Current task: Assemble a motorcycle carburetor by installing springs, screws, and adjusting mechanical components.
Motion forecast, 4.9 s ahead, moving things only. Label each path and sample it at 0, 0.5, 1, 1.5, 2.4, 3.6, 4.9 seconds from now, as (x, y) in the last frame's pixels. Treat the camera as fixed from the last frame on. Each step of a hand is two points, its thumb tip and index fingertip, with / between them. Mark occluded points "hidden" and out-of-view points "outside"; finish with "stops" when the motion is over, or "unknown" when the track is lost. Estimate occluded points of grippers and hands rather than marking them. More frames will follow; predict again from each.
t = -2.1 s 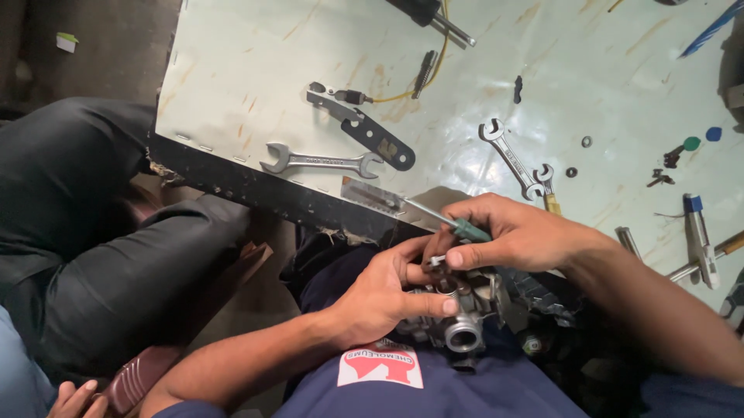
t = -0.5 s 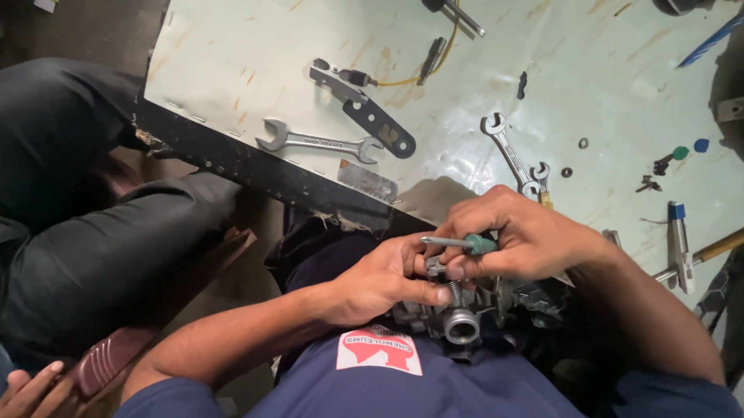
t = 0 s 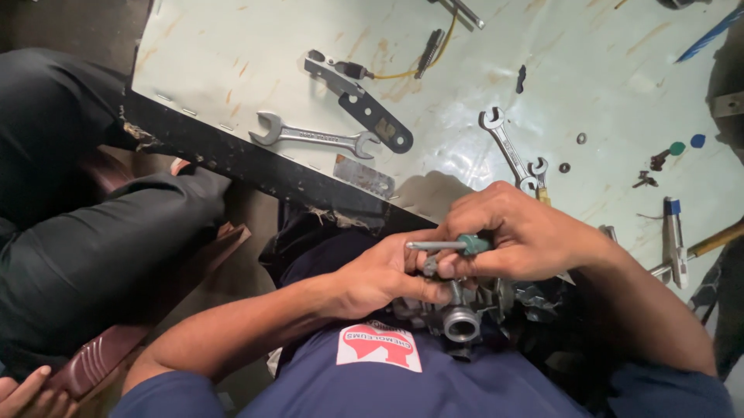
green-handled screwdriver: (464, 245) (472, 243) (479, 219) (488, 261) (484, 236) (481, 199) (485, 226)
metal throttle cam plate: (432, 266) (441, 267) (464, 249) hidden hidden (467, 231) (467, 242)
left hand: (445, 299)/(469, 258) (445, 295)/(474, 253) (451, 297)/(480, 262) (458, 291)/(469, 244) (456, 289)/(470, 270) (457, 290)/(467, 273) (450, 296)/(467, 276)
right hand: (446, 276)/(458, 263) (464, 278)/(449, 264) (481, 260)/(455, 241) (493, 286)/(479, 267) (496, 265)/(486, 250) (480, 231)/(457, 203) (486, 247)/(455, 237)

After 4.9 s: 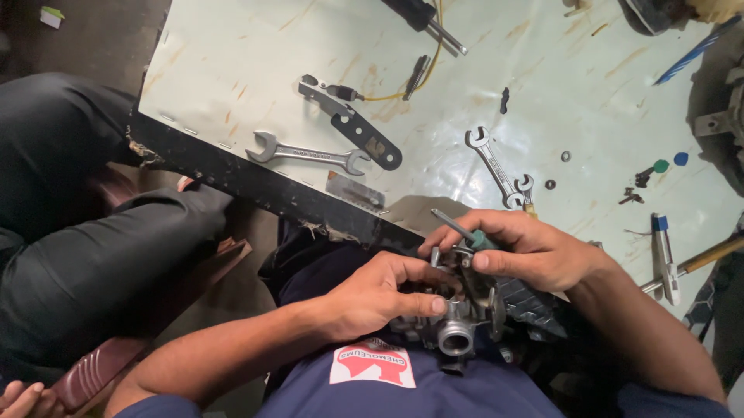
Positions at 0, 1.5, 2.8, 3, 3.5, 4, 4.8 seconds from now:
green-handled screwdriver: (474, 238) (474, 259) (464, 247) (460, 251) (449, 245) (453, 260) (454, 262)
metal throttle cam plate: (458, 254) (449, 278) (452, 268) (453, 269) (443, 254) (447, 276) (445, 280)
right hand: (476, 259)/(447, 249) (470, 289)/(451, 272) (466, 275)/(440, 256) (471, 285)/(435, 255) (461, 250)/(435, 253) (467, 286)/(430, 265) (464, 291)/(427, 271)

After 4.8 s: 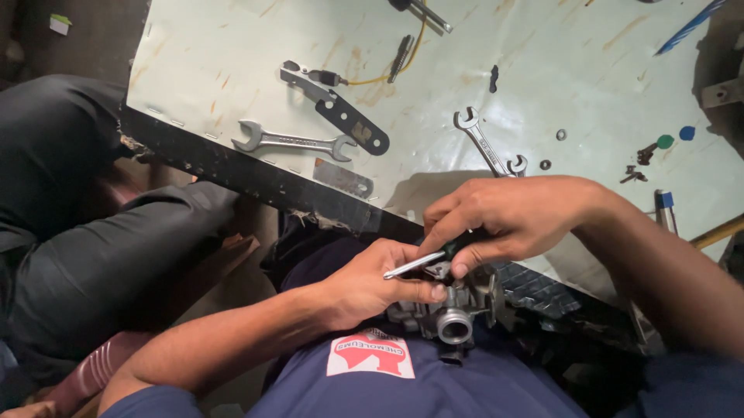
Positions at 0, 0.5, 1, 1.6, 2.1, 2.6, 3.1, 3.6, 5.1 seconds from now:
green-handled screwdriver: (446, 252) (445, 239) (442, 249) (439, 253) (441, 254) (445, 260) (454, 263) (468, 273) (496, 278)
metal throttle cam plate: (438, 271) (436, 253) (438, 263) (431, 270) (433, 269) hidden hidden hidden (448, 273)
left hand: (443, 297)/(454, 285) (439, 293)/(457, 273) (438, 293)/(449, 281) (440, 295)/(449, 282) (442, 294)/(450, 285) (440, 295)/(451, 286) (442, 293)/(451, 283) (445, 298)/(457, 279) (445, 293)/(445, 263)
right hand: (457, 280)/(420, 262) (455, 254)/(423, 246) (453, 271)/(417, 256) (446, 286)/(417, 259) (448, 281)/(430, 261) (444, 285)/(426, 262) (449, 283)/(426, 259) (467, 294)/(432, 258) (467, 292)/(469, 256)

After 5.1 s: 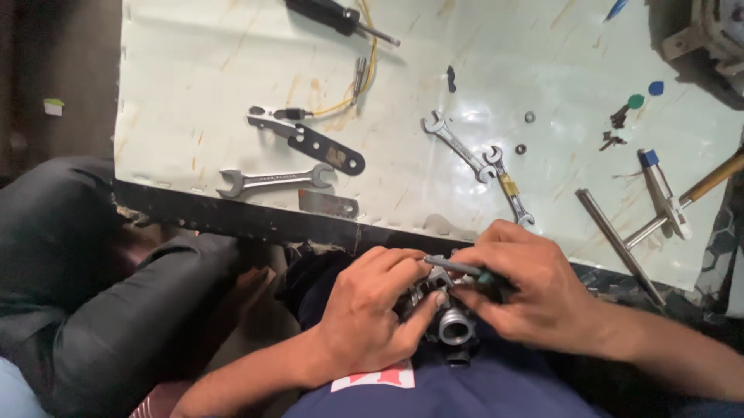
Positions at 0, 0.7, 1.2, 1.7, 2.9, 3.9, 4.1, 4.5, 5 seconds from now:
green-handled screwdriver: (481, 275) (487, 276) (481, 280) (477, 274) (508, 197) (495, 225) (514, 235) (536, 264) (536, 274)
left hand: (435, 300)/(429, 272) (431, 288)/(447, 266) (445, 304)/(440, 266) (437, 304)/(436, 280) (440, 302)/(427, 263) (441, 305)/(448, 276) (438, 304)/(449, 276) (442, 306)/(451, 278) (449, 313)/(433, 246)
right hand: (458, 293)/(451, 260) (462, 293)/(456, 262) (471, 304)/(451, 262) (463, 296)/(452, 260) (502, 257)/(511, 241) (472, 284)/(479, 234) (481, 283)/(496, 243) (505, 278)/(532, 261) (512, 294)/(549, 283)

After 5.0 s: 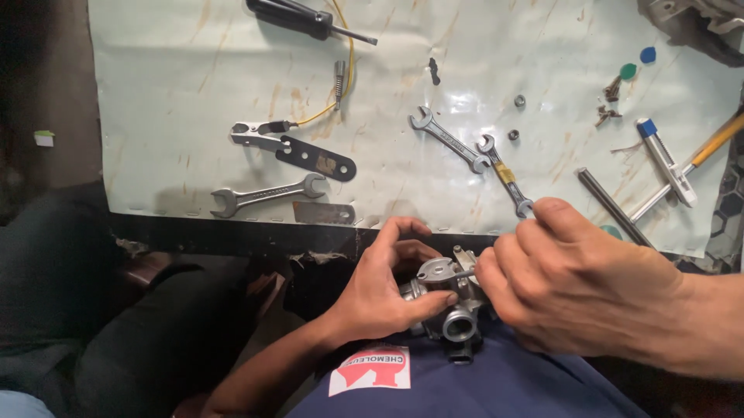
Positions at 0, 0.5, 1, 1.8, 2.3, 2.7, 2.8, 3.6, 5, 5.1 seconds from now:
green-handled screwdriver: (532, 255) (528, 262) (529, 258) (500, 281) (494, 280) (501, 271) (502, 271) (499, 266) (495, 272) (493, 272)
left hand: (450, 302)/(428, 235) (444, 297)/(421, 244) (436, 297)/(415, 257) (439, 293)/(446, 253) (440, 288)/(446, 252) (438, 285)/(442, 229) (437, 287)/(441, 229) (430, 288)/(432, 231) (424, 300)/(453, 274) (422, 294)/(451, 270)
right hand: (510, 278)/(547, 263) (519, 277)/(540, 264) (510, 266)/(513, 245) (464, 290)/(462, 276) (464, 290)/(462, 266) (464, 283)/(466, 264) (464, 283)/(466, 265) (466, 291)/(464, 269) (452, 303)/(453, 272) (453, 303)/(450, 270)

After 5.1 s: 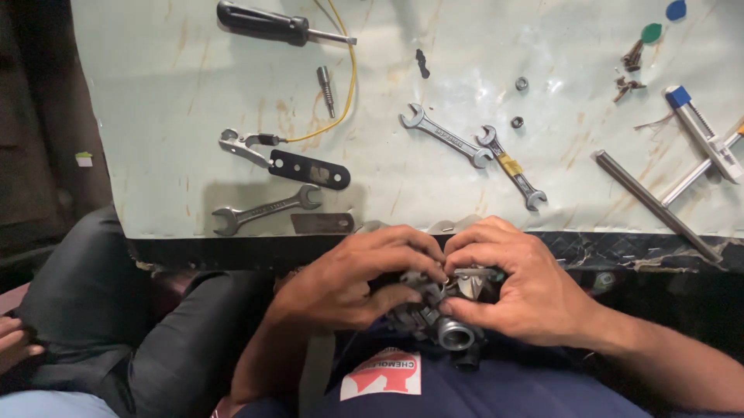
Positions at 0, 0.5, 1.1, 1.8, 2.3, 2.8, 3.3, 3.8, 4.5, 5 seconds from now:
green-handled screwdriver: (493, 275) (491, 277) (488, 280) (489, 281) (495, 279) (503, 276) (489, 282) (489, 288) (483, 287) (479, 290)
metal throttle cam plate: (418, 282) (426, 269) (418, 273) (425, 272) (432, 273) (437, 268) (425, 265) (418, 260) (401, 276) (388, 287)
left hand: (414, 303)/(440, 279) (433, 304)/(423, 258) (437, 310)/(407, 267) (430, 298)/(418, 266) (441, 300)/(419, 270) (443, 292)/(422, 272) (430, 286)/(419, 265) (422, 280)/(422, 252) (409, 288)/(414, 273) (437, 314)/(416, 294)
right hand: (451, 309)/(447, 274) (448, 308)/(447, 271) (447, 305)/(444, 265) (453, 305)/(450, 268) (463, 307)/(453, 272) (463, 300)/(459, 270) (454, 307)/(463, 276) (453, 307)/(440, 279) (441, 314)/(440, 281) (439, 316)/(443, 290)

